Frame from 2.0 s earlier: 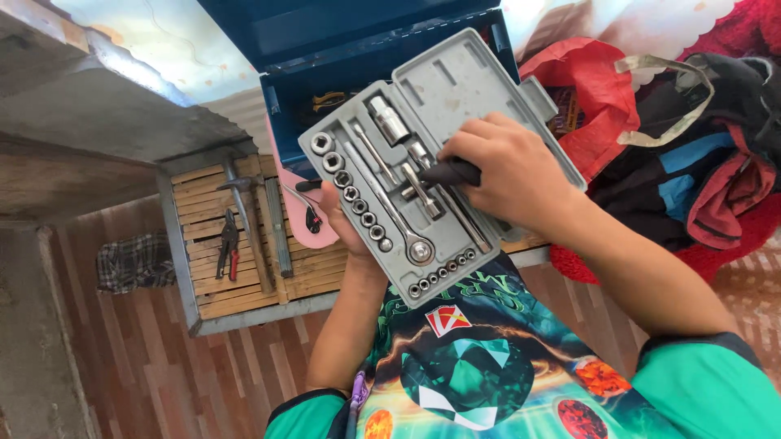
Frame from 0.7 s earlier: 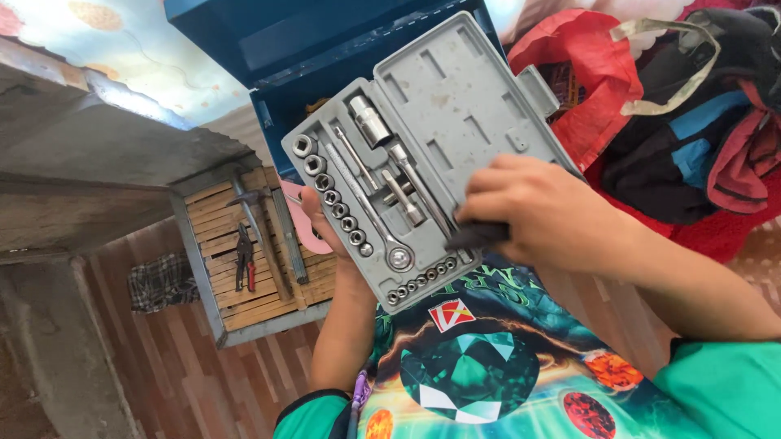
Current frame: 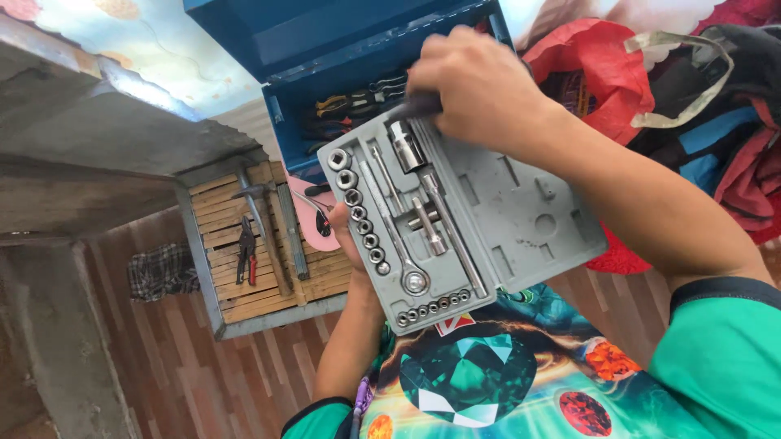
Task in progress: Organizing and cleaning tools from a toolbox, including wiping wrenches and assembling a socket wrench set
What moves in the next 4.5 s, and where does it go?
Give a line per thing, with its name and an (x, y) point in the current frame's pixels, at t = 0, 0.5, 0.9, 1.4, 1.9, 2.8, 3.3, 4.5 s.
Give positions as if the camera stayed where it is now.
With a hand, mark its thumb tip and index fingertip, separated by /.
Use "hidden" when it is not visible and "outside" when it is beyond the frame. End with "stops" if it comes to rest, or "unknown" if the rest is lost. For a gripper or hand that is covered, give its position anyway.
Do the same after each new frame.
gray socket wrench set case: (458, 207) (448, 192) (439, 181) (426, 173) (417, 171) (432, 181) (434, 181) (434, 173)
black cleaning cloth: (419, 106) (405, 108) (455, 204) (472, 218) (469, 259) (399, 226) (402, 220) (431, 249)
left hand: (342, 203)/(378, 173) (333, 200)/(368, 167) (321, 194)/(363, 161) (310, 193)/(349, 155) (310, 194)/(349, 160) (321, 193)/(366, 158) (324, 190)/(369, 157) (313, 189)/(358, 154)
right hand: (438, 111)/(425, 98) (412, 114)/(406, 99) (469, 210)/(451, 196) (485, 229)/(453, 203) (486, 268)/(446, 236) (423, 228)/(395, 218) (423, 236)/(390, 214) (439, 269)/(422, 242)

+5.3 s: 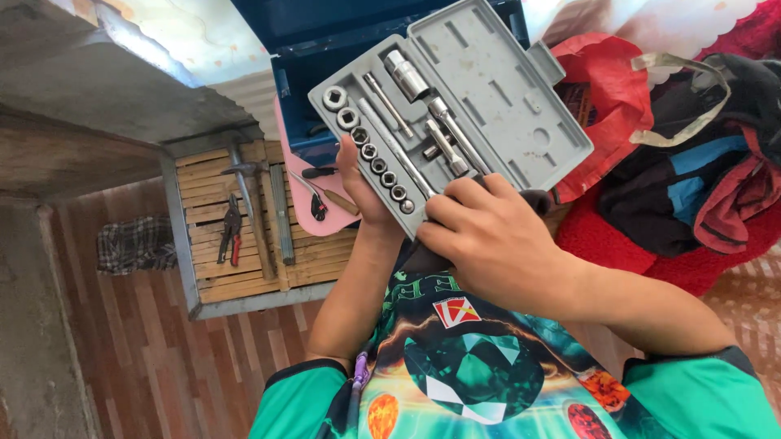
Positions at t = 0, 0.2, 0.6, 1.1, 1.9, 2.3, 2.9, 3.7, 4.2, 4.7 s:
gray socket wrench set case: (449, 134) (445, 133) (462, 136) (452, 134) (488, 155) (493, 162) (496, 174) (500, 185) (500, 183) (493, 153)
black cleaning cloth: (427, 259) (425, 259) (429, 240) (479, 228) (427, 173) (408, 69) (464, 53) (382, 113) (432, 33) (412, 136)
left hand: (339, 139)/(386, 111) (342, 141)/(387, 114) (353, 144)/(399, 121) (337, 147)/(383, 114) (368, 145)/(432, 124) (374, 144)/(441, 120) (378, 154)/(440, 132) (373, 140)/(456, 116) (383, 136)/(437, 114) (396, 138)/(391, 136)
right hand: (463, 261)/(433, 240) (451, 261)/(421, 242) (453, 246)/(413, 228) (512, 229)/(471, 209) (454, 171)/(420, 152) (438, 85)/(416, 72) (475, 67)/(460, 59) (407, 104)/(377, 107) (389, 124)/(384, 121) (380, 223)/(375, 211)

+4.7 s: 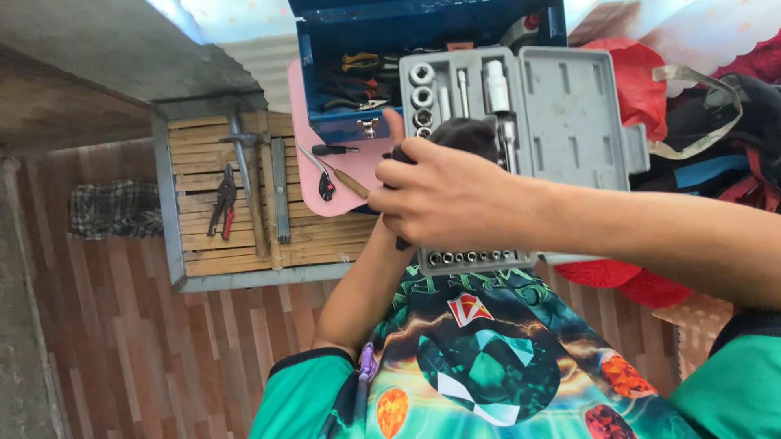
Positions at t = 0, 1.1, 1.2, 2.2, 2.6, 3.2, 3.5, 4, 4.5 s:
gray socket wrench set case: (517, 160) (492, 135) (496, 137) (514, 158) (504, 149) (498, 143) (499, 147) (508, 151) (488, 141)
black cleaning cloth: (461, 140) (504, 282) (445, 272) (437, 246) (428, 234) (430, 236) (422, 244) (506, 118) (495, 224)
left hand: (420, 134)/(412, 131) (359, 109)/(422, 91) (364, 109)/(428, 91) (373, 113)/(434, 98) (365, 113)/(421, 97) (368, 111)/(427, 93) (373, 114)/(432, 95) (395, 123)/(431, 110) (364, 115)/(416, 93)
right hand: (418, 228)/(411, 215) (519, 294)/(488, 257) (466, 284)/(443, 257) (450, 258)/(425, 231) (429, 251)/(419, 221) (455, 235)/(447, 223) (448, 246)/(434, 229) (417, 159)/(409, 149) (416, 259)/(420, 242)

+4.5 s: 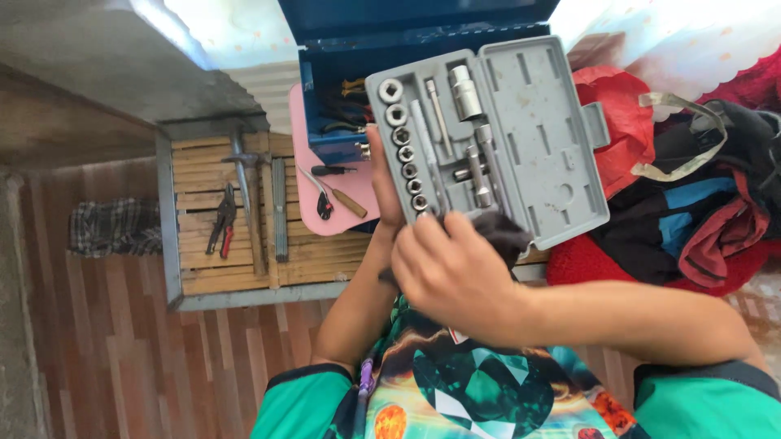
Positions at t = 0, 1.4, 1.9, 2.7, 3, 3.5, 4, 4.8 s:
gray socket wrench set case: (488, 159) (511, 194) (496, 183) (492, 172) (500, 176) (488, 182) (486, 170) (481, 166)
black cleaning cloth: (494, 238) (522, 135) (496, 103) (486, 100) (492, 81) (528, 107) (558, 239) (587, 134)
left hand: (369, 131)/(420, 112) (384, 141)/(455, 118) (366, 145)/(430, 123) (359, 149)/(420, 114) (367, 141)/(430, 113) (359, 139)/(415, 119) (361, 135)/(419, 117) (357, 135)/(426, 115)
right hand: (418, 270)/(422, 254) (532, 150)/(515, 109) (498, 113)/(494, 79) (494, 112)/(482, 73) (499, 104)/(494, 67) (515, 136)/(510, 49) (547, 228)/(523, 159) (630, 78)/(592, 61)

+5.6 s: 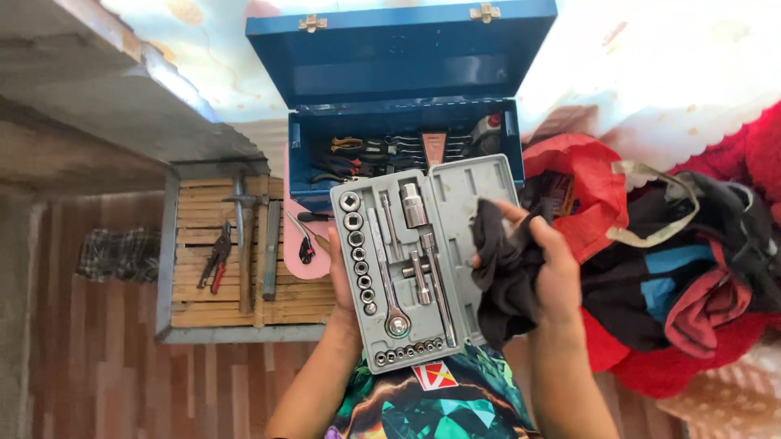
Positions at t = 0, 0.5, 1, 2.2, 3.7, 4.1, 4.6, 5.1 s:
gray socket wrench set case: (443, 262) (439, 259) (440, 258) (438, 256) (444, 265) (443, 278) stops
black cleaning cloth: (508, 271) (522, 264) (514, 254) (471, 248) (530, 276) (563, 274) (498, 314) (511, 275)
left hand: (332, 227)/(395, 210) (326, 231)/(379, 208) (326, 234)/(376, 211) (325, 228)/(388, 206) (334, 230)/(387, 214) (338, 232)/(392, 215) (334, 227)/(401, 213) (332, 228)/(396, 210)
right hand: (538, 219)/(489, 207) (571, 222)/(514, 193) (518, 246)/(536, 192) (461, 271)/(454, 232) (588, 233)/(535, 217) (625, 211)/(552, 192) (525, 267)/(482, 265) (549, 243)/(508, 211)

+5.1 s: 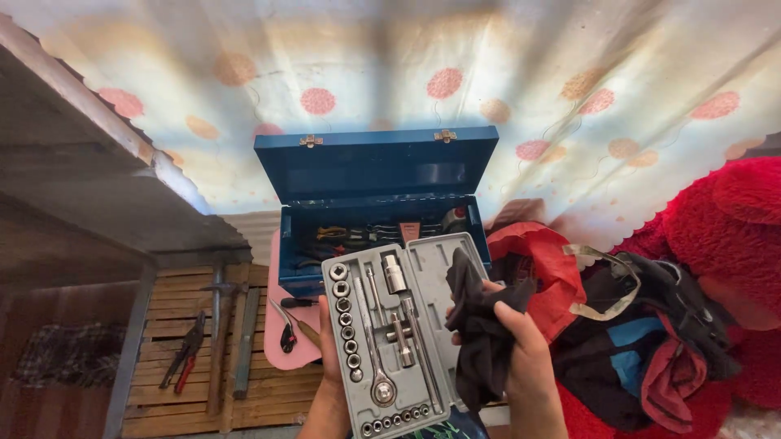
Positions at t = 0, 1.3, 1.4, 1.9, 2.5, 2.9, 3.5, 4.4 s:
gray socket wrench set case: (420, 338) (441, 360) (438, 359) (433, 342) (440, 340) (435, 325) (430, 330) (428, 320)
black cleaning cloth: (482, 329) (397, 274) (399, 274) (425, 337) (482, 334) (498, 346) (502, 341) (483, 323)
left hand: (323, 292)/(379, 274) (341, 297)/(403, 289) (340, 296)/(400, 288) (329, 293)/(391, 282) (336, 293)/(399, 279) (330, 288)/(394, 275) (328, 288)/(390, 273) (324, 289)/(384, 269)
right hand: (509, 299)/(475, 273) (404, 290)/(405, 270) (404, 290)/(403, 271) (415, 367)/(415, 320) (476, 329)/(479, 292) (525, 335)/(486, 293) (528, 314)/(500, 283) (490, 307)/(501, 279)

